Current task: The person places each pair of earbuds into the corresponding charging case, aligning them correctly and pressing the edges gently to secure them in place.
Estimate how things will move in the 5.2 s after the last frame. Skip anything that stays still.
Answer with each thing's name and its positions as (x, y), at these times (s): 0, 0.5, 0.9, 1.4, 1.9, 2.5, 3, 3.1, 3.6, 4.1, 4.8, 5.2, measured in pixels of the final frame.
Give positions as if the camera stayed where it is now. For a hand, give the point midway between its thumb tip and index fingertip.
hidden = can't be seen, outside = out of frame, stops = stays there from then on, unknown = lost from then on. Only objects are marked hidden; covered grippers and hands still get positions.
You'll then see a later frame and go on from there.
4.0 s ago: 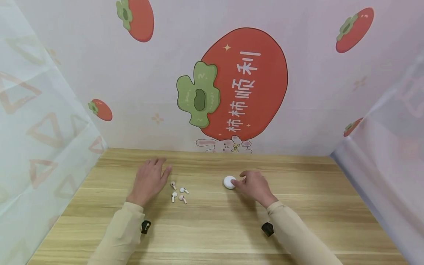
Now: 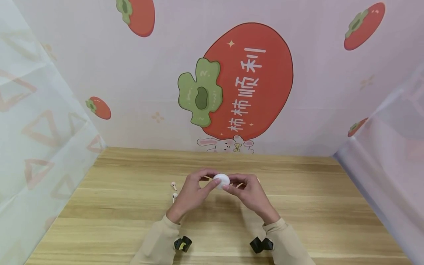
white round charging case: (222, 180) (222, 180) (221, 181) (222, 182) (220, 182) (219, 185) (221, 182) (222, 181) (230, 176) (231, 175) (229, 177) (228, 177)
left hand: (221, 179) (222, 178) (222, 180) (223, 180) (218, 177) (217, 178) (204, 169) (199, 166) (190, 166) (173, 180) (174, 196) (174, 198)
right hand: (222, 185) (222, 185) (221, 186) (222, 187) (222, 187) (221, 190) (224, 188) (225, 187) (233, 181) (235, 180) (232, 182) (231, 183)

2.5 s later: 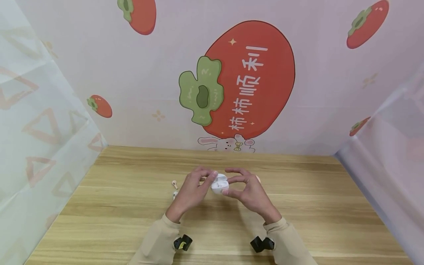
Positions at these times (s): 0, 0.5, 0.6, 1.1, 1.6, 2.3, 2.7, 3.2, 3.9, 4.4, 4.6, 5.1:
white round charging case: (220, 184) (222, 181) (223, 180) (231, 175) (232, 174) (230, 176) (229, 176) (228, 177) (226, 177) (223, 177) stops
white earbud: (175, 194) (175, 194) (175, 194) (175, 194) (175, 194) (175, 194) (174, 199) (176, 195) (194, 172) (209, 169) (213, 169) (215, 171)
left hand: (218, 177) (205, 168) (200, 165) (190, 164) (174, 179) (175, 194) (175, 197) (177, 191) (194, 174) (209, 171) (213, 171) (216, 172)
right hand: (222, 189) (225, 187) (226, 186) (234, 180) (236, 179) (233, 181) (232, 182) unknown

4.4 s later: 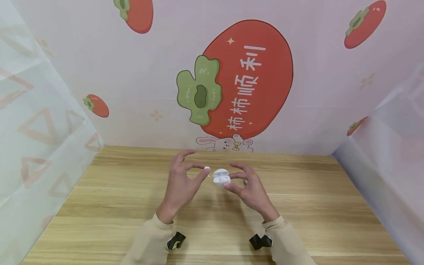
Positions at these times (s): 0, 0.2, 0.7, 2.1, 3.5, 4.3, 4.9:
white earbud: (207, 170) (211, 170) (214, 172) (219, 175) (221, 179) (226, 175) (225, 175)
left hand: (207, 171) (211, 171) (214, 172) (219, 176) (216, 175) (195, 163) (184, 178)

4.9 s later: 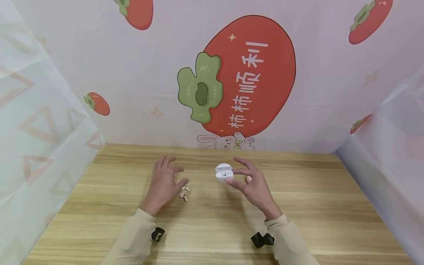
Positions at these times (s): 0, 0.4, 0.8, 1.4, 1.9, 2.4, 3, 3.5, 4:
white earbud: (185, 188) (185, 188) (185, 188) (186, 187) (187, 183) (197, 174) (209, 172) (212, 173) (212, 175)
left hand: (185, 176) (183, 184) (183, 187) (182, 189) (185, 184) (195, 176) (208, 174) (211, 175) (211, 177)

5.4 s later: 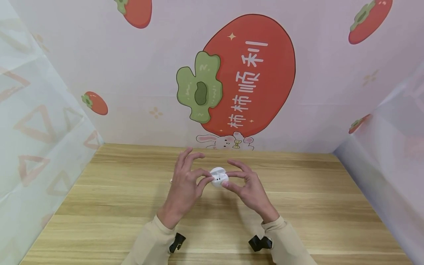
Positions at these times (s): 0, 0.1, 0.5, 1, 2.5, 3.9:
left hand: (212, 180) (212, 179) (209, 176) (207, 172) (211, 177) (210, 175)

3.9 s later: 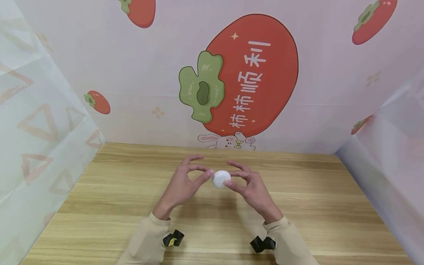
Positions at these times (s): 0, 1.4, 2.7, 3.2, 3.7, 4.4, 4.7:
white round charging case: (221, 179) (228, 181) stops
left hand: (212, 175) (193, 167) (192, 173) (200, 173) stops
right hand: (223, 180) (232, 181) (251, 172) (257, 176) (257, 182) (254, 181) (254, 181)

